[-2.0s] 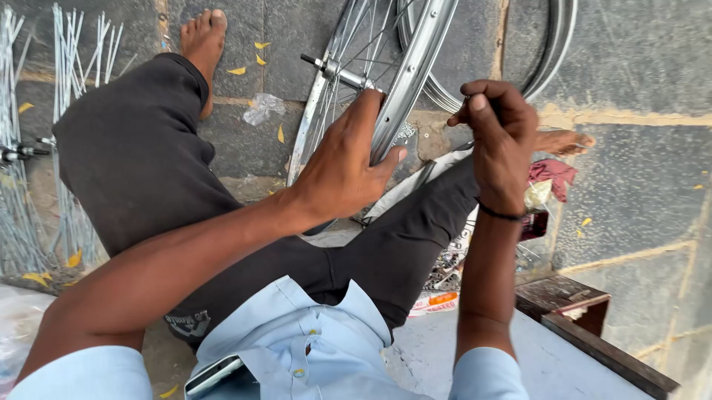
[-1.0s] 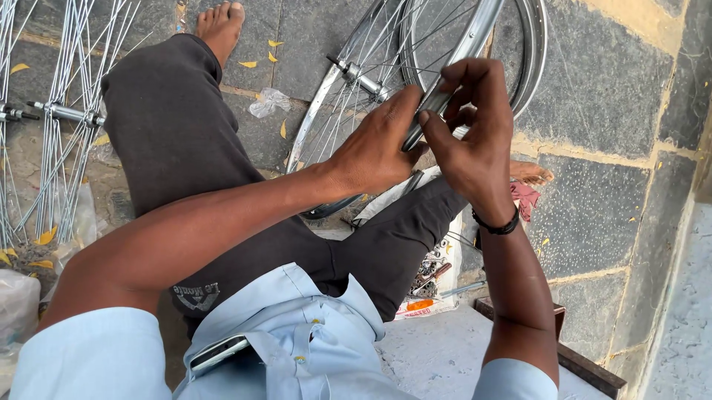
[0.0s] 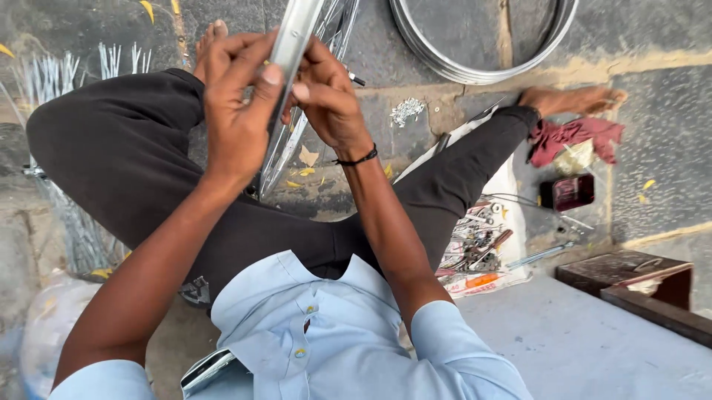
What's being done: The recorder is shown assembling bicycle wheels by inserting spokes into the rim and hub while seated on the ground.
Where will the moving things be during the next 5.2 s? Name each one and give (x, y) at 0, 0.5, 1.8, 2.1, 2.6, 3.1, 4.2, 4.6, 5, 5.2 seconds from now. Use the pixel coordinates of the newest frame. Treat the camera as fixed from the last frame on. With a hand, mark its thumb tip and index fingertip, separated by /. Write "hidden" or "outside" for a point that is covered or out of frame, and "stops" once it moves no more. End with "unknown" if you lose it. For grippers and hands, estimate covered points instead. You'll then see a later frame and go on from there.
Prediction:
silver spoked bicycle wheel: (303, 72) (323, 84) (333, 21) (292, 10) (313, 6) (343, 2) outside (300, 5) (291, 1) (288, 4)
left hand: (277, 70)/(280, 35) (262, 74)/(266, 41) (361, 44)/outside (363, 54)/outside (368, 41)/outside (350, 40)/outside (346, 81)/(331, 35) (346, 89)/(332, 35) (347, 84)/(330, 29) (336, 78)/(323, 20)
right hand: (303, 91)/(284, 44) (287, 85)/(267, 68) (334, 35)/(344, 1) (326, 42)/(332, 40) (337, 54)/(344, 39) (367, 31)/(380, 18) outside (332, 30)/outside (322, 30)/outside (319, 34)/outside

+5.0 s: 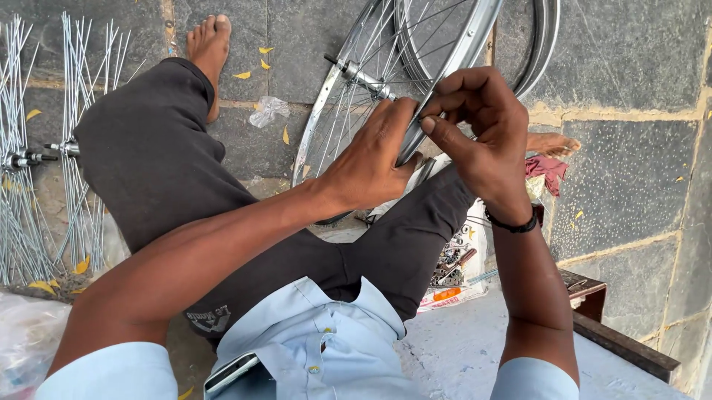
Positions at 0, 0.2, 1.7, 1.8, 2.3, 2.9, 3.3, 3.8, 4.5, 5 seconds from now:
silver spoked bicycle wheel: (389, 87) (380, 85) (403, 123) (403, 124) (393, 125) (444, 102) (428, 77) (418, 95) (407, 104) (404, 120)
left hand: (419, 158)/(418, 113) (415, 155)/(411, 103) (399, 126)/(412, 100) (403, 119)/(420, 98) (401, 105)/(400, 85) (444, 160)/(432, 113) (438, 151)/(424, 116) (438, 147)/(430, 111) (433, 129)/(427, 99) (387, 140)/(385, 100)
right hand: (422, 123)/(442, 92) (412, 120)/(439, 74) (396, 126)/(371, 132) (395, 127)/(373, 133) (397, 124)/(377, 123) (395, 149)/(402, 145) (391, 149)/(395, 145) (492, 112)/(499, 106) (455, 117)/(446, 103) (388, 141)/(368, 107)

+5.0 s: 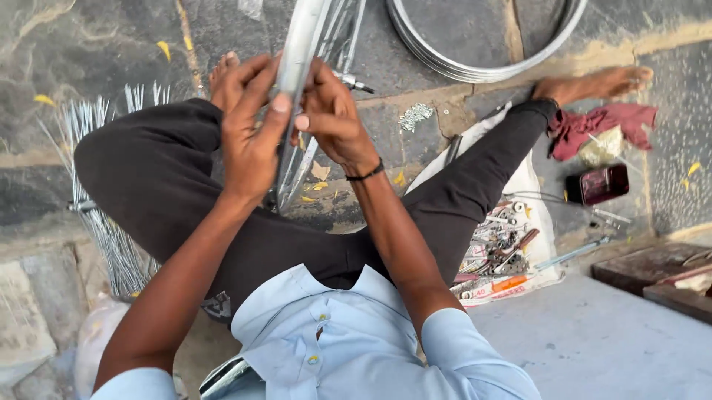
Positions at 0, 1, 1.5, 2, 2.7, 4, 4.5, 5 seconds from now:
silver spoked bicycle wheel: (311, 78) (340, 83) (338, 81) (334, 79) (314, 49) (374, 39) (398, 15) (333, 32)
left hand: (285, 100)/(282, 62) (271, 116)/(284, 98) (264, 108)/(272, 98) (264, 105)/(271, 96) (265, 128)/(257, 109) (391, 67)/(363, 33) (410, 60)/outside (396, 52)/(367, 1)
right hand: (302, 104)/(282, 77) (297, 107)/(273, 101) (295, 105)/(268, 89) (280, 99)/(262, 94) (281, 103)/(286, 112) (381, 86)/(385, 86) (396, 80)/(379, 61) (363, 36)/(366, 41)

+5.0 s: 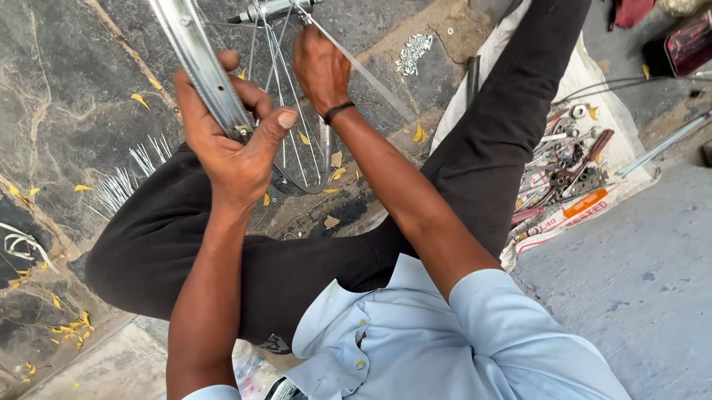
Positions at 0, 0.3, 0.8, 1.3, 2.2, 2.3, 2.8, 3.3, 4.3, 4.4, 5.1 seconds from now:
silver spoked bicycle wheel: (250, 72) (253, 78) (236, 74) (220, 43) (190, 109) (185, 110) (184, 77) (199, 87) (188, 85) (190, 81) (195, 93)
left hand: (290, 107)/(230, 68) (278, 95)/(233, 40) (282, 101)/(222, 64) (278, 104)/(233, 83) (288, 119)/(235, 100) (280, 127)/(235, 100) (203, 130)/(174, 85) (196, 146)/(179, 97) (183, 144)/(158, 89) (182, 144)/(156, 89) (197, 140)/(173, 85)
right hand: (304, 35)/(310, 37) (306, 55)/(301, 33) (427, 33)/(432, 33) (422, 73)/(427, 66) (220, 121)/(197, 83) (221, 115)/(188, 87) (262, 140)/(231, 109) (253, 134)/(227, 108) (230, 123)/(212, 90) (237, 123)/(219, 102) (239, 154)/(201, 107)

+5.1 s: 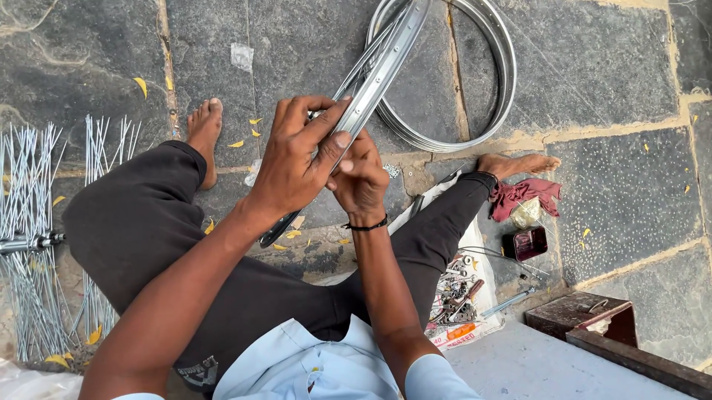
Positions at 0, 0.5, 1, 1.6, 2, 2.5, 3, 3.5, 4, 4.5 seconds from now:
silver spoked bicycle wheel: (354, 111) (339, 150) (342, 148) (368, 131) (348, 107) (355, 102) (334, 128) (315, 127) (327, 111) (320, 117)
left hand: (347, 136)/(347, 99) (347, 145)/(357, 121) (356, 143)/(367, 122) (368, 178)/(357, 129) (359, 159)/(343, 133) (371, 167)/(352, 134) (374, 169)/(356, 135) (369, 165)/(357, 133) (330, 130)/(329, 97) (324, 131)/(321, 98)
right hand: (340, 161)/(332, 119) (343, 159)/(338, 159) (347, 156)/(342, 154) (404, 149)/(404, 154) (365, 184)/(369, 176) (377, 183)/(381, 176) (427, 122)/(422, 116) (363, 138)/(364, 106) (346, 147)/(328, 121) (325, 152)/(317, 120)

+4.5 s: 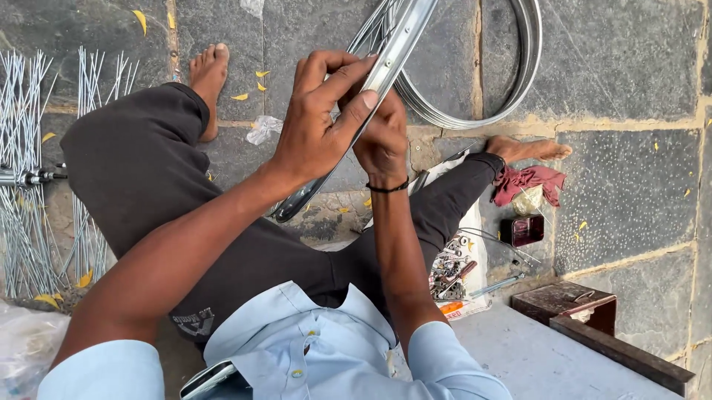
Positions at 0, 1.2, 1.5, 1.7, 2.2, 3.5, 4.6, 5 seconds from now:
silver spoked bicycle wheel: (367, 83) (332, 65) (341, 64) (365, 66) (388, 63) (366, 69) (345, 101) (352, 100)
left hand: (374, 101)/(373, 63) (382, 124)/(364, 76) (395, 117)/(380, 74) (397, 110)/(393, 61) (381, 100)/(379, 44) (376, 144)/(370, 101) (351, 75)/(341, 92) (330, 91)/(336, 59)
right hand: (365, 122)/(360, 86) (333, 79)/(338, 87) (342, 95)/(350, 87) (387, 84)/(380, 66) (380, 73)/(391, 58) (409, 93)/(415, 80) (338, 114)/(343, 94) (342, 94)/(316, 113)

